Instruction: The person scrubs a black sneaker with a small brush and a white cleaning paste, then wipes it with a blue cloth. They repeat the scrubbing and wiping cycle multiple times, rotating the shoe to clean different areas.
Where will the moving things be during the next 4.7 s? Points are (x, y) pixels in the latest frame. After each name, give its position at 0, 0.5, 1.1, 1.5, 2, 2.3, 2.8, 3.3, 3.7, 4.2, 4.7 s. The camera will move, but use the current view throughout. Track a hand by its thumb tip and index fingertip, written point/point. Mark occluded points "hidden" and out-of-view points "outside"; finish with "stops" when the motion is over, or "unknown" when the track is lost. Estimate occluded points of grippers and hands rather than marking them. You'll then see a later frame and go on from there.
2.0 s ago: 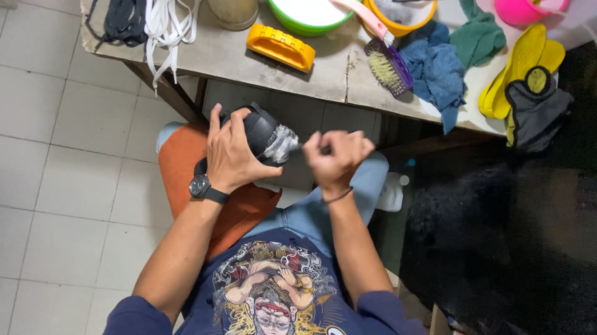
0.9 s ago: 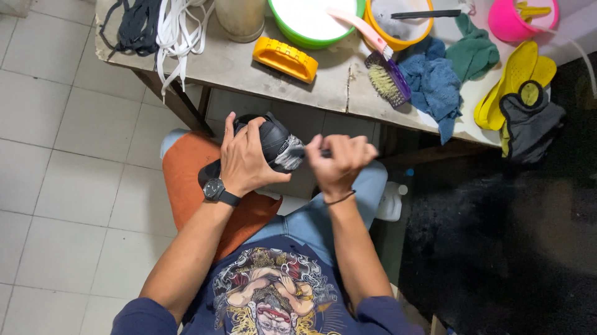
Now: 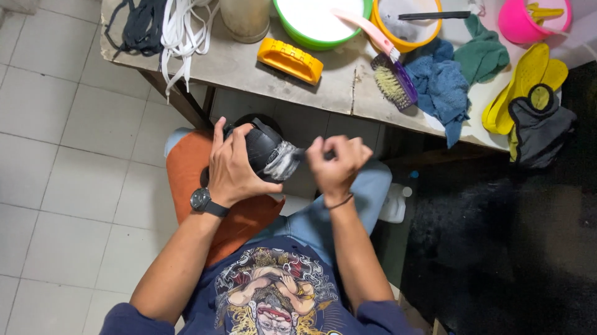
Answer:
black sneaker: (261, 152) (256, 182) (221, 203) (217, 199) (225, 174) (248, 152) (256, 149) (252, 144) (260, 157) (269, 181) (253, 201)
small black brush: (325, 154) (315, 168) (285, 191) (286, 195) (320, 151) (426, 35) (431, 27) stops
blue cloth: (441, 92) (441, 92) (441, 92) (441, 92) (441, 92) (441, 92) (483, 90) (261, 171) (299, 142) (296, 177) (290, 192)
left hand: (290, 183)/(252, 130) (286, 211)/(255, 161) (251, 241)/(212, 192) (244, 243)/(204, 184) (257, 202)/(212, 155) (272, 187)/(230, 147) (273, 181)/(239, 147) (273, 172)/(246, 154) (278, 177)/(256, 160) (289, 192)/(267, 182) (276, 232)/(243, 211)
right hand: (319, 140)/(326, 155) (303, 159)/(316, 167) (265, 188)/(275, 195) (265, 187)/(278, 197) (324, 144)/(322, 153) (440, 48)/(443, 35) (512, 80)/(516, 86) (247, 191)/(243, 162) (309, 133)/(304, 129) (289, 151)/(288, 161) (289, 193)/(285, 179)

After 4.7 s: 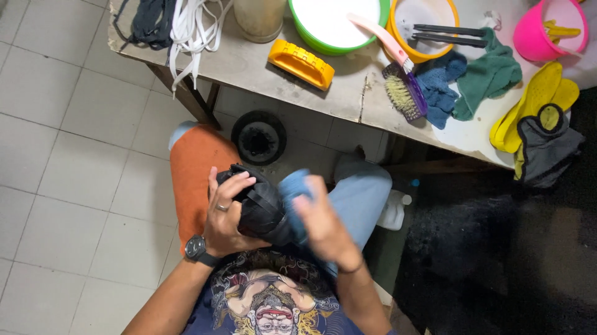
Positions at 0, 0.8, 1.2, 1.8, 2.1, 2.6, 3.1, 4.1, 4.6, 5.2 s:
black sneaker: (258, 205) (214, 193) (260, 196) (248, 168) (252, 157) (244, 157) (236, 156) (218, 176) (229, 180) (230, 181)
small black brush: (448, 39) (448, 39) (448, 39) (448, 39) (448, 39) (433, 38) (450, 42) (318, 177) (321, 189) (331, 166)
blue cloth: (297, 197) (266, 187) (306, 197) (326, 171) (485, 105) (456, 111) stops
left hand: (280, 238)/(248, 214) (238, 205)/(201, 179) (237, 208)/(228, 204) (264, 194)/(271, 138) (263, 185)/(267, 130) (268, 176)/(258, 128) (265, 171)/(263, 128) (278, 201)/(273, 157) (289, 204)/(284, 167) (289, 209)/(285, 171)
right hand: (295, 198)/(291, 183) (262, 189)/(263, 184) (320, 183)/(282, 174) (297, 178)/(322, 161) (466, 95)/(503, 85) (439, 33)/(446, 31) (461, 57)/(467, 43) (296, 161)/(321, 176) (303, 176)/(320, 191) (327, 152)/(340, 166)

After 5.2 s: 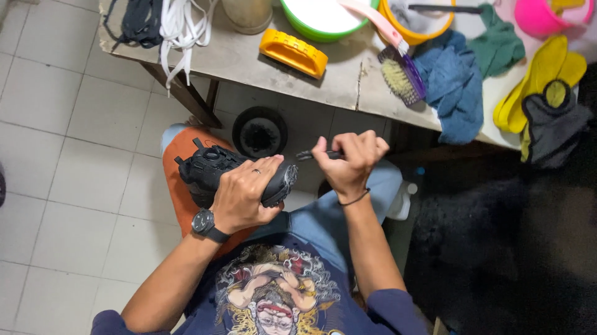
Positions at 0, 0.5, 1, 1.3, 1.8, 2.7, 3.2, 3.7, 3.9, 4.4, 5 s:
black sneaker: (227, 175) (221, 176) (213, 184) (214, 185) (222, 176) (238, 156) (232, 153) (234, 163) (235, 163) (236, 167) (237, 171)
small black brush: (326, 154) (324, 153) (312, 163) (314, 167) (317, 157) (310, 159) (321, 146) (340, 141) (331, 151) (327, 159) (342, 154)
left hand: (287, 199)/(281, 162) (284, 199)/(275, 161) (273, 209)/(258, 172) (277, 214)/(261, 177) (266, 195)/(265, 160) (265, 169)/(266, 136) (275, 164)/(268, 130) (290, 179)/(288, 143) (290, 179)/(289, 145) (291, 179)/(293, 145) (298, 189)/(295, 158)
right hand: (322, 141)/(335, 154) (317, 141)/(331, 153) (302, 152)/(317, 163) (302, 154)/(317, 166) (311, 143)/(323, 158) (299, 139)/(310, 161) (317, 129)/(327, 149) (336, 127)/(346, 144) (328, 136)/(336, 154) (324, 143)/(331, 161) (335, 143)/(347, 155)

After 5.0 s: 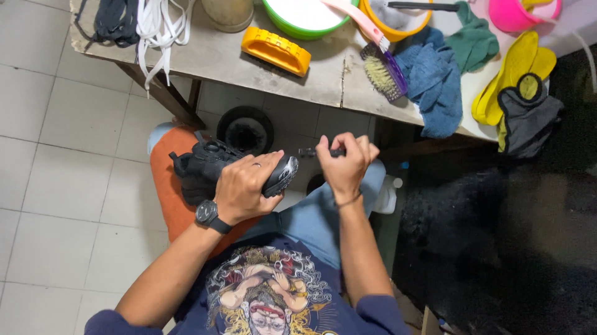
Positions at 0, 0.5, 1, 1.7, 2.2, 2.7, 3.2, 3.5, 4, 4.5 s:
black sneaker: (224, 171) (214, 175) (198, 187) (183, 176) (189, 163) (202, 148) (219, 142) (224, 147) (221, 150) (188, 157)
small black brush: (330, 152) (310, 161) (293, 166) (265, 170) (266, 164) (307, 127) (424, 24) (423, 13) stops
blue cloth: (434, 84) (434, 84) (434, 84) (434, 84) (434, 84) (434, 84) (434, 84) (434, 84) (386, 122) (250, 134)
left hand: (287, 187)/(283, 156) (273, 203)/(259, 167) (248, 229)/(236, 185) (232, 194)/(214, 158) (223, 174)/(206, 139) (228, 157)/(211, 122) (246, 149)/(235, 116) (250, 156)/(240, 121) (258, 159)/(249, 124) (259, 172)/(241, 151)
right hand: (323, 140)/(335, 152) (300, 148)/(314, 160) (281, 155)/(296, 165) (242, 150)/(257, 173) (254, 143)/(265, 164) (295, 110)/(308, 128) (456, 34)/(463, 24) (476, 93)/(478, 95) (442, 132)/(426, 113) (263, 120)/(256, 133)

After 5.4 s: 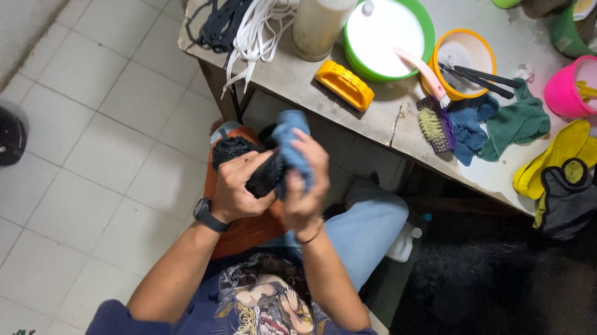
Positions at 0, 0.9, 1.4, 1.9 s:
black sneaker: (250, 166) (279, 183) (322, 195) (295, 169)
blue cloth: (293, 149) (331, 179) (506, 144) (506, 144)
left hand: (289, 186)/(280, 155) (307, 211)/(319, 186) (288, 179)/(320, 150) (263, 165)/(295, 144)
right hand: (295, 167)/(291, 141) (327, 167)/(323, 170) (496, 160)/(528, 150) (296, 230)/(329, 181)

